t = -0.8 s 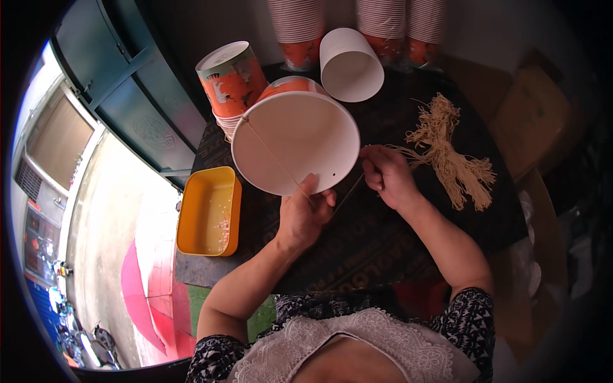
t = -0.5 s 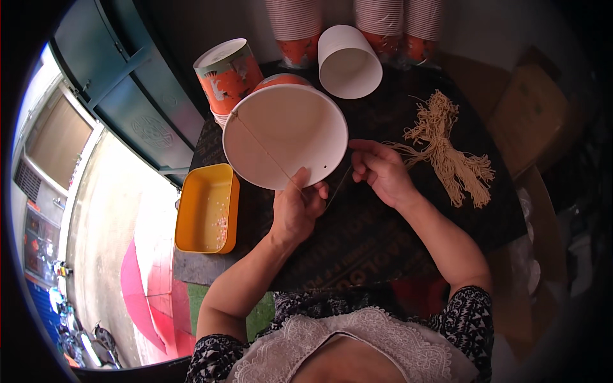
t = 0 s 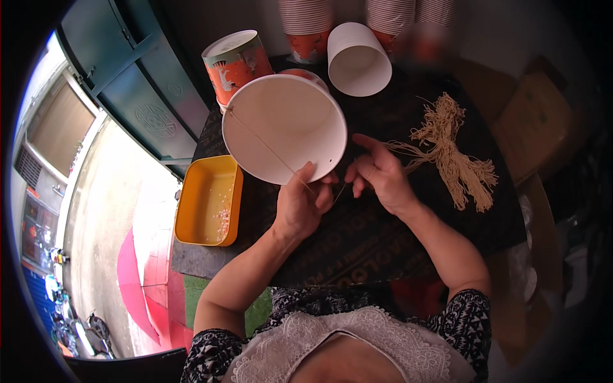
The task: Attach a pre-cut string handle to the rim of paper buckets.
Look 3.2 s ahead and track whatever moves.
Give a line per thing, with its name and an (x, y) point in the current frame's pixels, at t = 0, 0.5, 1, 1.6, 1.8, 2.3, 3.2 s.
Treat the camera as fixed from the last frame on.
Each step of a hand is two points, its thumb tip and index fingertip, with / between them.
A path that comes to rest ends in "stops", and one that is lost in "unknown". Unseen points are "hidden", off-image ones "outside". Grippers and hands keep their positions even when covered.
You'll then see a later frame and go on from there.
orange printed paper bucket: (284, 126) (301, 125) (291, 121) (297, 131) (304, 129) (309, 131) (306, 135)
tan string handle: (306, 187) (309, 189) (306, 189) (307, 195) (309, 198) (310, 199) (312, 190)
left hand: (309, 162)/(326, 176) (319, 168)/(340, 173) (313, 164)/(336, 166) (306, 166)/(314, 206) (309, 169)/(314, 211) (312, 170)/(315, 213) (318, 174)/(331, 211)
right hand: (359, 161)/(354, 140) (351, 168)/(349, 136) (346, 174)/(342, 174) (356, 174)/(358, 175) (354, 180)/(357, 182) (353, 187)/(355, 191) (352, 178)/(350, 184)

